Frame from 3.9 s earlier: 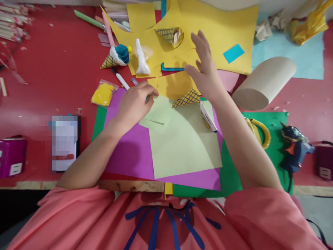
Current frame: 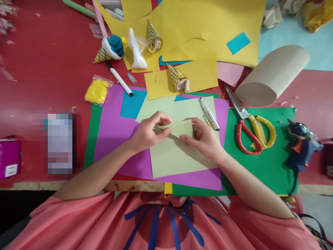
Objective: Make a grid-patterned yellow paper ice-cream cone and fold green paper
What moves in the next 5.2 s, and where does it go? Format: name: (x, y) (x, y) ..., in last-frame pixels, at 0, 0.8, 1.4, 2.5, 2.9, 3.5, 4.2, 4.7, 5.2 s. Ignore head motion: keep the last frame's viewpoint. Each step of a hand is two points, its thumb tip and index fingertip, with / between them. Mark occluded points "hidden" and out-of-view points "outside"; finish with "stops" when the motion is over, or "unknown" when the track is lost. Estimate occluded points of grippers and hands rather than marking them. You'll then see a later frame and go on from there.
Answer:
small pale green paper square: (178, 128) (178, 112) (176, 118) (180, 108) (180, 116) (181, 115) (177, 120) (174, 126) (170, 127)
left hand: (170, 129)/(169, 123) (163, 117)/(160, 112) (160, 119)/(166, 117) (165, 122)/(167, 108) (165, 124)/(167, 115) (165, 123)/(162, 119) (167, 133)/(169, 124) (177, 134)/(171, 112) (176, 129)/(171, 121)
right hand: (181, 136)/(182, 124) (198, 118)/(196, 111) (196, 121)/(191, 119) (194, 125)/(190, 119) (198, 123)/(195, 117) (198, 123)/(195, 121) (188, 128)/(190, 130) (178, 138)/(181, 146) (184, 134)/(187, 136)

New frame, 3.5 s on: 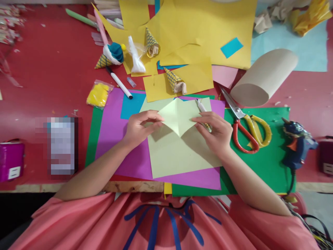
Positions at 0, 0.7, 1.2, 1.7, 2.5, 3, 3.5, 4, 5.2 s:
small pale green paper square: (178, 116) (175, 121) (172, 127) (168, 128) (169, 129) (168, 126) (168, 127) (168, 126) (175, 128)
left hand: (163, 123)/(161, 120) (165, 133)/(167, 125) (174, 134)/(169, 113) (174, 129)/(169, 122) (173, 133)/(170, 127) (174, 130)/(168, 122) (174, 129)/(167, 122) (174, 130)/(165, 123) (170, 127)/(163, 135)
right hand: (195, 123)/(191, 121) (185, 129)/(188, 130) (176, 137)/(179, 146) (181, 134)/(184, 136) (178, 132)/(180, 141) (182, 128)/(178, 135) (181, 133)/(179, 138) (175, 135)/(179, 140) (185, 127)/(185, 135)

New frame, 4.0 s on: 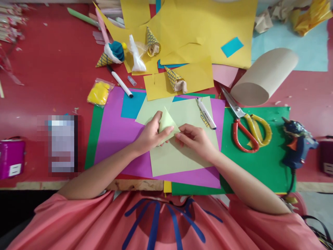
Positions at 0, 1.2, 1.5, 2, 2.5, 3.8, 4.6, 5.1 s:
small pale green paper square: (168, 124) (175, 126) (175, 129) (175, 129) (174, 130) (173, 134) (176, 120) (183, 135)
left hand: (174, 128)/(166, 121) (170, 126)/(163, 133) (170, 127)/(161, 133) (170, 125)/(162, 131) (169, 121)/(161, 128) (160, 117)/(158, 130) (170, 125)/(158, 136) (174, 138)/(162, 144)
right hand: (175, 133)/(179, 138) (185, 126)/(185, 133) (185, 127)/(186, 135) (185, 126)/(186, 134) (184, 127)/(186, 134) (183, 130)/(186, 138) (186, 125)/(189, 134) (179, 134)/(180, 137)

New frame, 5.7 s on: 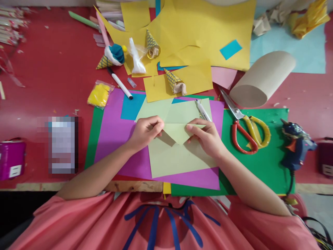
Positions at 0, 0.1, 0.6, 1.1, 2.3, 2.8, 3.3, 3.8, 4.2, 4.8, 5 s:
small pale green paper square: (178, 133) (176, 131) (174, 128) (174, 128) (176, 123) (174, 119) (179, 122) (178, 127) (177, 129) (176, 131) (176, 132)
left hand: (163, 123)/(159, 133) (160, 120)/(157, 129) (156, 116)/(153, 126) (156, 117)/(153, 126) (165, 124)/(157, 111) (163, 120)/(167, 111) (168, 137)/(172, 119) (170, 133)/(169, 129) (170, 130)/(170, 127) (171, 129)/(171, 123) (171, 129)/(171, 124)
right hand: (186, 125)/(187, 132) (188, 123)/(188, 134) (191, 126)/(185, 114) (187, 133)/(181, 120) (186, 124)/(188, 110) (194, 126)/(191, 108) (183, 132)/(183, 129) (181, 133)/(184, 133) (181, 131)/(184, 118) (182, 130)/(181, 123) (182, 129)/(181, 125)

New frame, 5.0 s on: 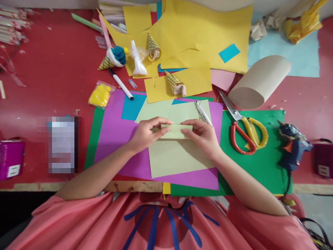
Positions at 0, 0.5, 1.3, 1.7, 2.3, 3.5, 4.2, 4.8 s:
left hand: (171, 129)/(171, 124) (171, 129)/(171, 124) (170, 127)/(172, 124) (173, 139)/(178, 137) (171, 133)/(171, 113) (170, 127)/(163, 136) (170, 131)/(157, 139) (171, 132)/(157, 139)
right hand: (182, 130)/(181, 125) (182, 130)/(180, 126) (183, 129)/(180, 126) (179, 138)/(178, 140) (183, 131)/(187, 136) (179, 135)/(184, 141) (180, 132)/(186, 138) (184, 128)/(188, 137)

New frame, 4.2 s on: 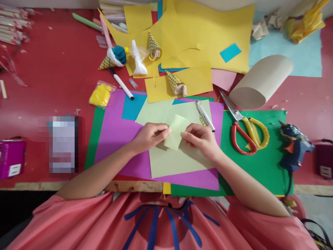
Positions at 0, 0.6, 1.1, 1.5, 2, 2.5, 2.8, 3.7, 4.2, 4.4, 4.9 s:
small pale green paper square: (176, 132) (177, 132) (178, 129) (173, 138) (172, 142) (175, 130) (178, 129) (176, 124) (174, 122) (175, 124) (177, 118)
left hand: (171, 131)/(158, 139) (171, 132)/(157, 139) (172, 131)/(157, 139) (169, 130)/(160, 137) (166, 127)/(160, 137) (169, 126)/(163, 134) (170, 129)/(168, 123) (168, 125)/(169, 123) (166, 122)/(166, 120) (164, 121)/(167, 120) (169, 128)/(166, 127)
right hand: (181, 132)/(187, 139) (185, 128)/(188, 137) (186, 126)/(190, 136) (180, 133)/(186, 143) (178, 137)/(184, 144) (179, 134)/(185, 143) (181, 132)/(186, 139) (187, 125)/(193, 130) (192, 127)/(185, 124) (190, 131)/(183, 126) (186, 131)/(187, 129)

